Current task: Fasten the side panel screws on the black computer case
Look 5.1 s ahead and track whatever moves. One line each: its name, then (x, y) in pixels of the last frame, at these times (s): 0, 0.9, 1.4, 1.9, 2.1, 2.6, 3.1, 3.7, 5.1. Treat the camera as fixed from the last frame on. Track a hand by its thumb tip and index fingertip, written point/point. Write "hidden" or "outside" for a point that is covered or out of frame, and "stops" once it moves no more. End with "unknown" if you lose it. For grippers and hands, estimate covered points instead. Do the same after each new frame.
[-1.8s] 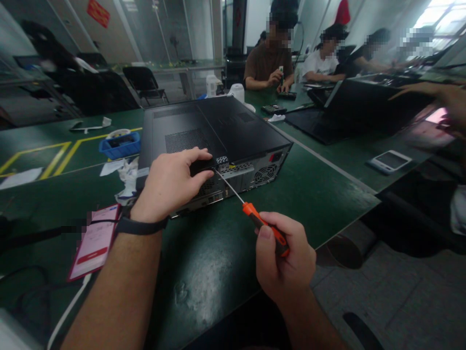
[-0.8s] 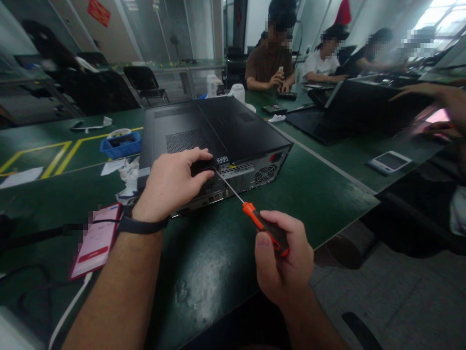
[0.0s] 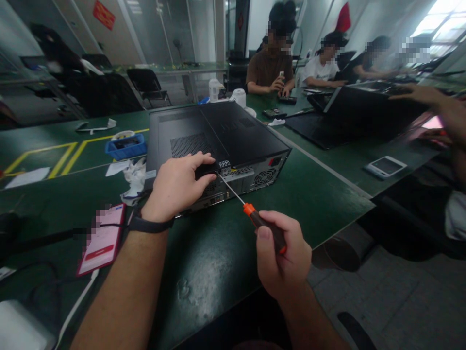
orange and black screwdriver: (250, 212) (252, 212) (253, 214) (249, 216) (248, 214) (252, 206) (257, 199) (251, 212) (251, 212)
right hand: (261, 230)/(261, 215) (260, 234)/(261, 216) (264, 237)/(261, 213) (259, 245)/(256, 215) (255, 240)/(253, 217) (260, 222)/(260, 207) (267, 213)/(268, 198) (260, 228)/(258, 218) (258, 234)/(264, 218)

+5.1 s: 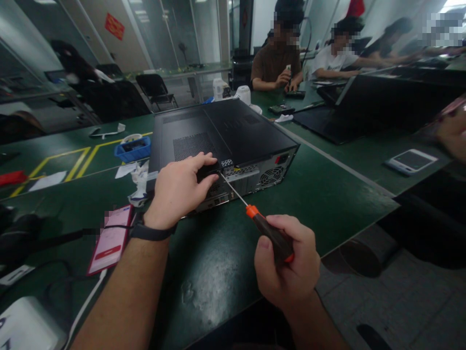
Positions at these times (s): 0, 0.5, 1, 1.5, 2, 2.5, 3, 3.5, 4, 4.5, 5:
left hand: (213, 174)/(215, 160) (214, 174)/(215, 160) (213, 175)/(214, 161) (214, 175)/(215, 160) (216, 173)/(215, 160) (217, 174)/(220, 163) (216, 174)/(222, 170) stops

